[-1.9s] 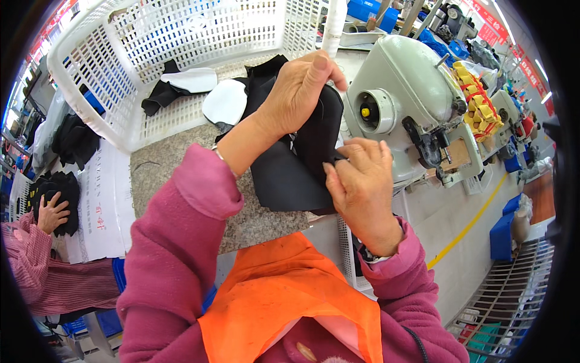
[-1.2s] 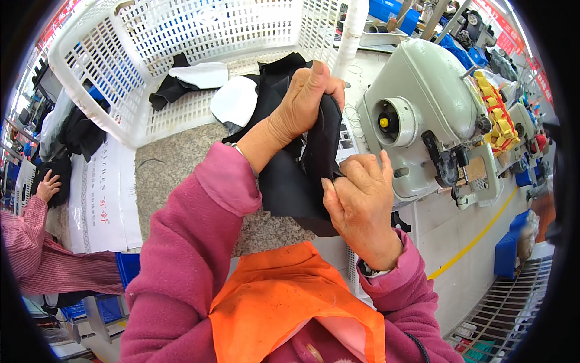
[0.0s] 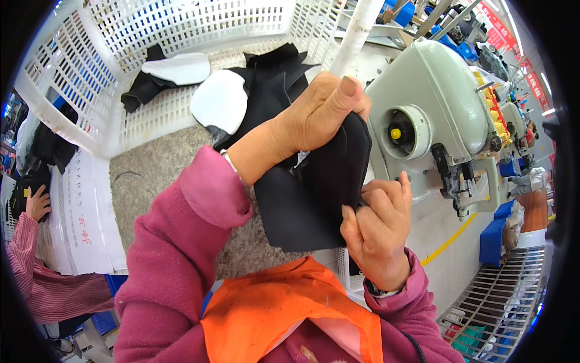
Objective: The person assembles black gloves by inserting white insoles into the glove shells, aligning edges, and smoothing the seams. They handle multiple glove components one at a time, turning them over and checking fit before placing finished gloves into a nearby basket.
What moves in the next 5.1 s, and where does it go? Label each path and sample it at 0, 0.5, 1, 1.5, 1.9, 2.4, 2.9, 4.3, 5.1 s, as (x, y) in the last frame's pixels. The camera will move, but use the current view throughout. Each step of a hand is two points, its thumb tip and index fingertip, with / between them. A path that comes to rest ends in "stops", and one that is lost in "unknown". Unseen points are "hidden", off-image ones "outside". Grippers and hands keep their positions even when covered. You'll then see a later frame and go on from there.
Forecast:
black padded glove shell with logo patch: (322, 181) (329, 159) (375, 213) (308, 270) (316, 265) (346, 262) (354, 248) (375, 242) hidden
black glove shell with white foam insert: (245, 102) (245, 102) (245, 102) (245, 102) (245, 102) (245, 102) (245, 102) (245, 102) (195, 194)
left hand: (349, 72)/(346, 129) (384, 94)/(350, 96) (454, 288)/(455, 281) (389, 347)/(349, 291) (242, 330)/(297, 292) (318, 320)/(330, 296) (316, 295)/(330, 282) (236, 154)/(224, 120) (185, 266)/(162, 244)
right hand: (344, 211)/(358, 219) (363, 186)/(379, 195) (421, 273)/(433, 236) (395, 320)/(413, 249) (362, 294)/(369, 237) (388, 288)/(411, 197) (400, 252)/(414, 191) (414, 248)/(421, 240) (219, 261)/(223, 195)

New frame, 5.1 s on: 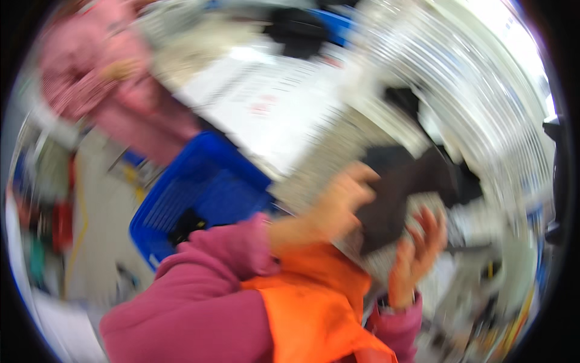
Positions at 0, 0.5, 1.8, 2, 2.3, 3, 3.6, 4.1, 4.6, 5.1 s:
black glove shell with white foam insert: (399, 191) (336, 123) (293, 214) (285, 212) (304, 200) (281, 210) (296, 202) (300, 194) (303, 223) (281, 231)
left hand: (366, 220)/(377, 194) (311, 153)/(324, 138) (326, 295)/(338, 269) (317, 297)/(333, 270) (333, 269)/(344, 230) (230, 183)/(258, 243) (308, 207)/(326, 191) (301, 184)/(324, 186) (296, 181)/(315, 197) (267, 180)/(320, 188)
right hand: (404, 239)/(440, 212) (339, 192)/(370, 155) (320, 289)/(328, 231) (270, 271)/(269, 223) (311, 249)/(320, 205) (300, 254)/(300, 228) (344, 192)/(355, 169) (345, 185)/(360, 155) (321, 221)/(336, 179) (410, 257)/(417, 242)

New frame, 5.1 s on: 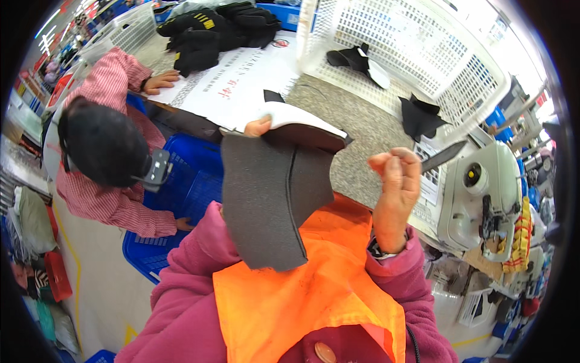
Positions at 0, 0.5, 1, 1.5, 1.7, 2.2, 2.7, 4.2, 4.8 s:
black glove shell with white foam insert: (283, 168) (327, 184) (331, 190) (326, 179) (323, 185) (324, 184) (348, 195) (434, 155) (474, 128)
left hand: (268, 117)/(307, 119) (298, 150)/(338, 133) (292, 151)/(323, 137) (286, 146)/(329, 134) (290, 150)/(324, 135) (282, 158)/(324, 141) (327, 178)/(341, 156) (425, 140)/(420, 134) (461, 128)/(466, 121)
right hand: (393, 159)/(394, 148) (411, 185)/(389, 138) (409, 200)/(382, 130) (399, 180)/(395, 142) (397, 184)/(409, 166) (397, 177)/(388, 152) (421, 205)/(399, 143) (445, 169)/(465, 153) (479, 149)/(488, 146)

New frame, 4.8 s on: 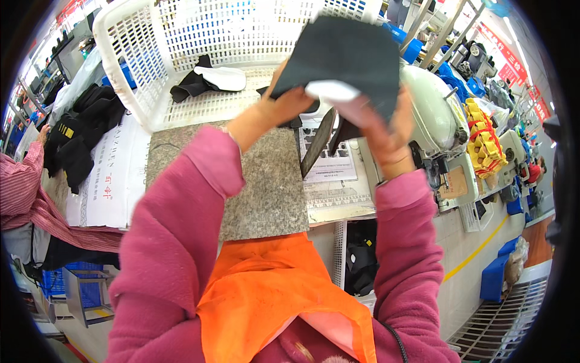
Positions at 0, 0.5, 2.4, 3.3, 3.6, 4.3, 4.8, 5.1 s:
black glove shell with white foam insert: (343, 77) (326, 122) (322, 154) (321, 155) (324, 155) (318, 154) stops
left hand: (328, 87)/(331, 75) (305, 132)/(310, 111) (322, 106)/(324, 124) (319, 112)/(310, 124) (313, 117)/(308, 133) (300, 131)/(299, 140) (306, 136)/(302, 142) (304, 135)/(301, 139)
right hand: (362, 102)/(371, 91) (326, 148)/(331, 131) (340, 157)/(338, 146) (347, 164)/(340, 147) (344, 166)/(342, 152) (348, 175)/(360, 146) (339, 185)/(349, 175) (331, 180)/(349, 175)

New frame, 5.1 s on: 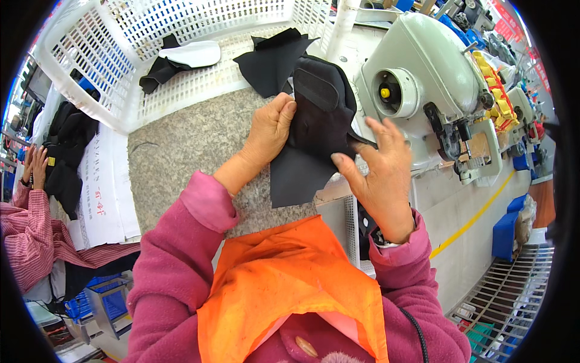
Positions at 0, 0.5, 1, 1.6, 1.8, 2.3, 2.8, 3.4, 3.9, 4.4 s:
black glove shell with white foam insert: (317, 127) (329, 119) (322, 128) (326, 126) (326, 125) (323, 128) (318, 117) (319, 130) (328, 130) (339, 131)
left hand: (296, 104)/(293, 109) (292, 67)/(320, 94) (285, 77)/(298, 111) (283, 84)/(288, 115) (284, 82)/(286, 113) (284, 82)/(285, 116) (291, 80)/(292, 103) (299, 85)/(305, 100) (303, 75)/(300, 102) (312, 69)/(302, 95)
right hand: (336, 158)/(357, 148) (342, 152)/(353, 143) (353, 155)/(368, 151) (357, 150)/(374, 139) (366, 145)/(383, 136) (348, 151)/(366, 133) (338, 140)/(353, 140) (332, 144)/(344, 151) (340, 151)/(356, 162) (348, 152)/(351, 151)

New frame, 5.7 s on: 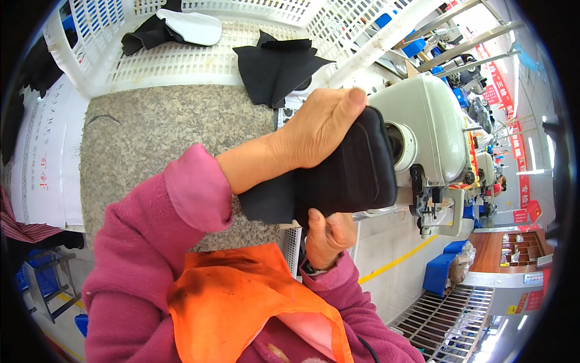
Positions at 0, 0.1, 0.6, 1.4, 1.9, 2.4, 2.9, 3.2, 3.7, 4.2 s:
black glove shell with white foam insert: (331, 172) (328, 175) (320, 169) (320, 151) (323, 160) (323, 164) (324, 168) (326, 171) (328, 166) (328, 158)
left hand: (362, 90)/(351, 121) (359, 84)/(343, 125) (337, 90)/(329, 125) (312, 82)/(317, 114) (378, 86)/(351, 115) (351, 59)/(328, 107) (356, 68)/(328, 102) (355, 68)/(330, 102) (370, 77)/(345, 98) (336, 62)/(325, 94)
right hand: (312, 206)/(317, 217) (309, 206)/(315, 217) (304, 200)/(313, 213) (310, 186)/(322, 195) (317, 186)/(329, 198) (326, 189)/(338, 199) (336, 190)/(345, 194) (338, 203)/(352, 195) (381, 252)/(397, 229) (348, 162)/(407, 114)

